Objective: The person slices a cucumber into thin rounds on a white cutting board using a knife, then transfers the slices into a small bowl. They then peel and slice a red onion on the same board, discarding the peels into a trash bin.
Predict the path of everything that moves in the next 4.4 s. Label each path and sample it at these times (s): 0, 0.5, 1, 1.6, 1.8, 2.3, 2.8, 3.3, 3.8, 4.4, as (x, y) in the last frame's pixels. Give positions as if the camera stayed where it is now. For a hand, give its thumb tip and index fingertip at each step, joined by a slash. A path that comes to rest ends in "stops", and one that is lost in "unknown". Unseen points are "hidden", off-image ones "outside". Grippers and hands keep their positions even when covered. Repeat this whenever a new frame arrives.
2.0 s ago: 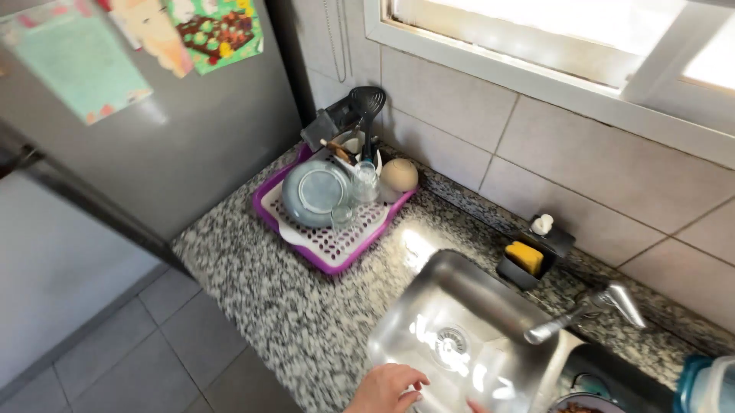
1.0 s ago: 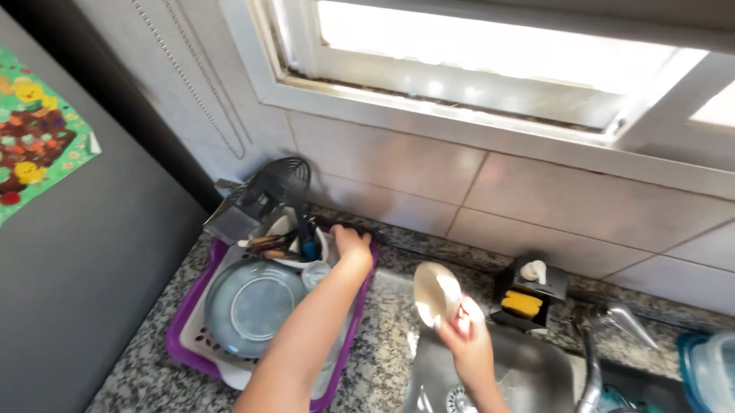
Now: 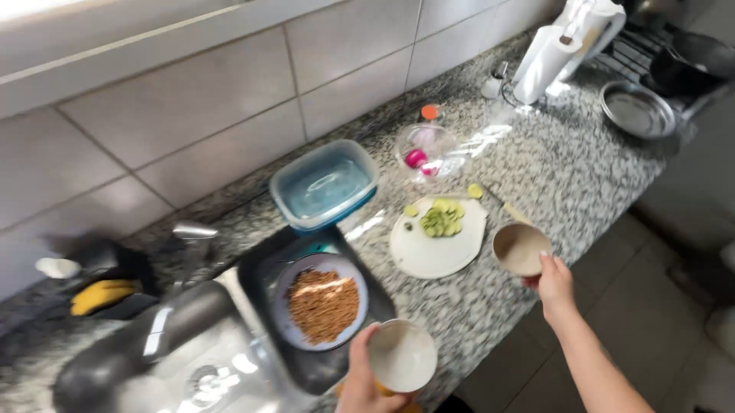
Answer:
small beige bowl: (521, 249) (526, 172) stops
small white bowl: (401, 356) (489, 275) (495, 277) (495, 277) (495, 277) (495, 277) (486, 293) (487, 229) (491, 150) (474, 149)
pile of cucumber slices: (442, 218) (442, 218) (448, 217) (454, 217) (473, 232) (496, 267) (485, 288) (485, 226) (489, 149) (475, 147)
dark green cucumber tip: (408, 226) (408, 226) (408, 226) (408, 226) (408, 226) (408, 226) (408, 226) (408, 226) (408, 226) (423, 219)
left hand: (407, 397)/(372, 331) (498, 274)/(449, 234) (449, 238)/(445, 197) (456, 232)/(451, 209) (475, 244)/(468, 220) (508, 286)/(490, 251) (468, 239)/(464, 235) (450, 195)/(451, 200) (479, 190)/(476, 180) (444, 200)/(443, 197)
right hand: (541, 257)/(532, 262) (542, 177)/(548, 173) (459, 234)/(460, 206) (465, 227)/(456, 205) (486, 241)/(471, 219) (521, 276)/(492, 245) (514, 285)/(497, 270) (513, 227)/(499, 219) (512, 157)/(507, 155) (513, 166)/(506, 164)

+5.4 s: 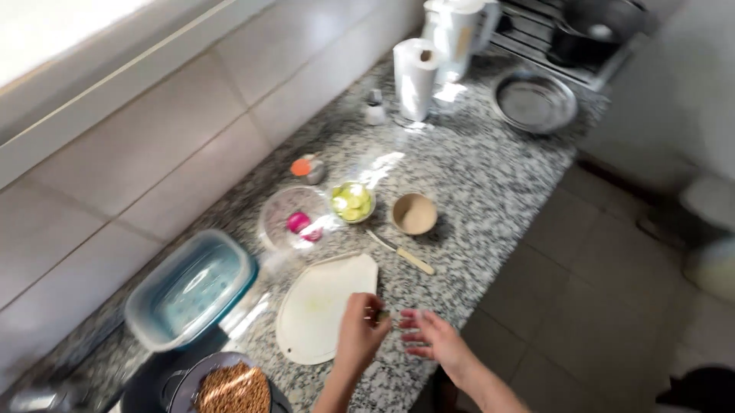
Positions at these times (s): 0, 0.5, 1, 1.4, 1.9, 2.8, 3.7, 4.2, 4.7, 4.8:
round cucumber end piece: hidden (677, 291) outside outside outside hidden hidden hidden hidden hidden
white cutting board: (326, 307) (326, 307) (326, 307) (326, 307) (326, 307) (326, 307) (326, 307) (345, 292) (264, 396) outside
chrome faucet lever: (43, 396) (43, 396) (43, 396) (43, 396) (43, 396) (43, 396) (43, 396) (43, 396) (66, 380) (89, 378)
left hand: (384, 320)/(380, 311) (697, 300)/(692, 280) (727, 190)/(715, 186) outside outside outside outside (414, 398)/(407, 392) (107, 390)/(48, 379) (86, 380)/(49, 368)
right hand: (418, 314)/(402, 317) (686, 281)/(664, 283) outside outside outside outside/(733, 180) (575, 293)/(572, 293) (371, 250)/(369, 241) (286, 367)/(271, 351) (244, 402)/(230, 390)

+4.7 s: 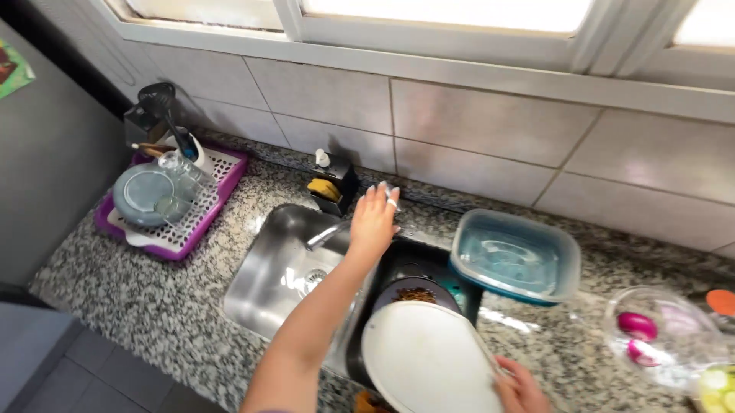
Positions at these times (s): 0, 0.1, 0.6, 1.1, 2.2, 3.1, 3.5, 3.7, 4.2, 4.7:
white cutting board: (431, 359) (373, 335) (296, 260) (321, 295) outside stops
chrome faucet lever: (389, 202) (389, 210) (389, 204) (392, 203) (410, 208) stops
red onion half: (636, 326) (636, 326) (636, 326) (636, 326) (642, 326) (637, 403) outside outside outside outside
left hand: (398, 236)/(396, 197) (394, 214)/(397, 189) (390, 201)/(396, 191) (392, 209)/(404, 192) (634, 333)/(650, 331) outside outside outside/(587, 406) outside outside
right hand: (468, 375)/(472, 350) (427, 348)/(427, 327) (333, 269)/(337, 259) (338, 304)/(341, 289) outside outside outside outside outside outside

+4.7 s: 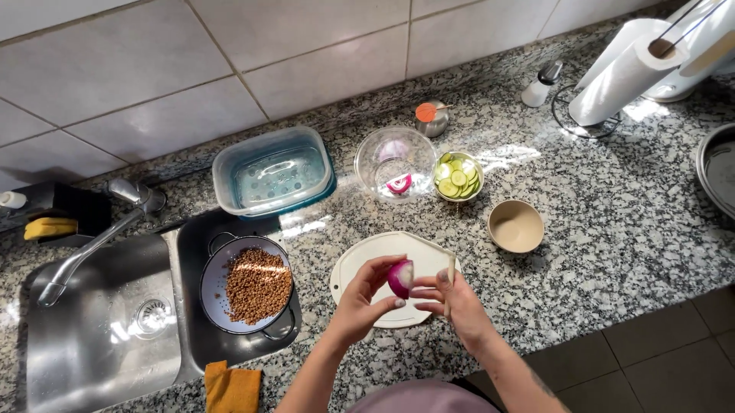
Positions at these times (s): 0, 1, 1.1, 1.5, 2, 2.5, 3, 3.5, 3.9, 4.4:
cream-handled knife: (451, 271) (476, 259) (476, 258) (472, 261) (469, 262) (448, 254) (443, 249) (443, 246) (426, 274) (471, 239)
red onion half: (401, 278) (420, 288) (421, 289) (420, 289) (415, 291) (403, 295) (400, 292) (401, 282) (394, 293) (431, 263)
left hand: (407, 303)/(399, 261) (402, 301)/(403, 292) (403, 302)/(404, 292) (404, 301)/(403, 294) (395, 298)/(398, 282) (393, 299)/(398, 279) (391, 296)/(401, 271) (395, 288)/(398, 263) (386, 290)/(399, 267) (366, 174)/(369, 159)
right hand: (440, 274)/(427, 271) (431, 288)/(432, 273) (431, 288)/(432, 271) (427, 293)/(436, 283) (422, 295)/(445, 296) (426, 289)/(427, 283) (413, 281)/(425, 277) (402, 292)/(425, 274) (392, 313)/(402, 268) (422, 281)/(432, 251)

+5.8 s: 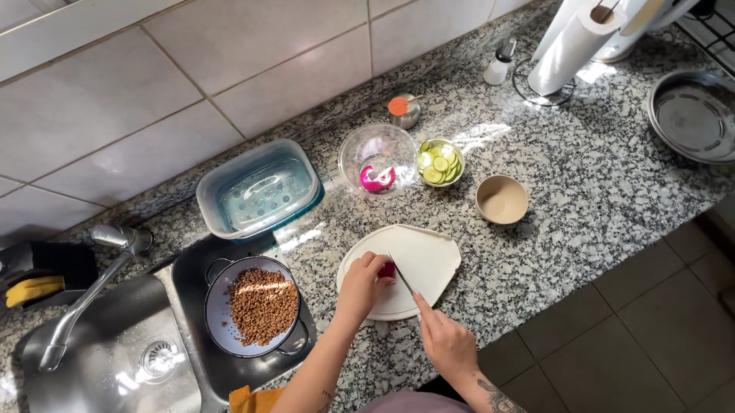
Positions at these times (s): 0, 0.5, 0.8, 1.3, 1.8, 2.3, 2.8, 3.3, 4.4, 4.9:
cream-handled knife: (412, 293) (402, 281) (402, 283) (413, 301) (414, 283) (400, 286) (392, 288) (387, 285) (429, 284) (393, 294)
red onion half: (386, 270) (384, 270) (385, 270) (380, 274) (361, 298) (367, 286) (367, 283) (366, 281) (370, 288) (369, 287)
left hand: (392, 279)/(390, 262) (390, 280)/(388, 264) (389, 281)/(386, 268) (387, 284)/(382, 270) (344, 312)/(362, 280) (371, 295)/(366, 280) (371, 293)/(367, 279) (370, 293)/(366, 281) (372, 274)/(367, 267) (374, 295)/(368, 280)
right hand: (421, 319)/(417, 293) (410, 307)/(406, 283) (410, 309)/(406, 286) (420, 326)/(416, 301) (427, 299)/(418, 275) (419, 308)/(405, 288) (411, 305)/(394, 287) (413, 304)/(392, 289) (446, 307)/(433, 285) (409, 316)/(396, 294)

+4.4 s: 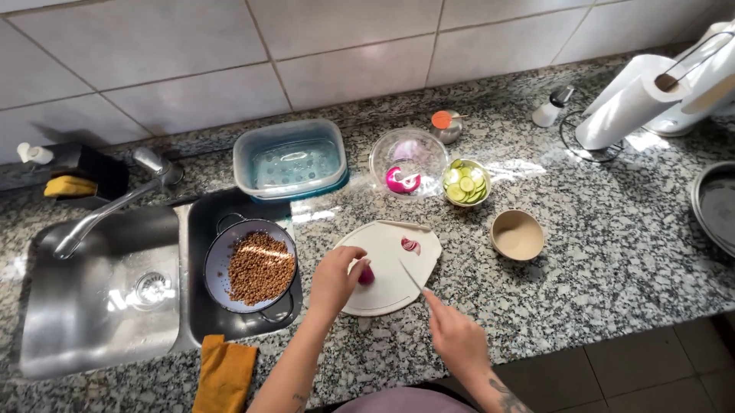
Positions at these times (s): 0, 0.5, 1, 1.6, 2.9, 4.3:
cream-handled knife: (421, 289) (384, 289) (380, 286) (389, 293) stops
left hand: (370, 262)/(367, 254) (366, 284)/(364, 268) (366, 284)/(365, 268) (364, 284)/(372, 266) (366, 288)/(371, 271) (366, 284)/(364, 270)
right hand: (431, 317)/(425, 291) (393, 315)/(387, 289) (390, 312)/(383, 287) (397, 314)/(391, 292) (397, 316)/(390, 296) (396, 316)/(388, 297)

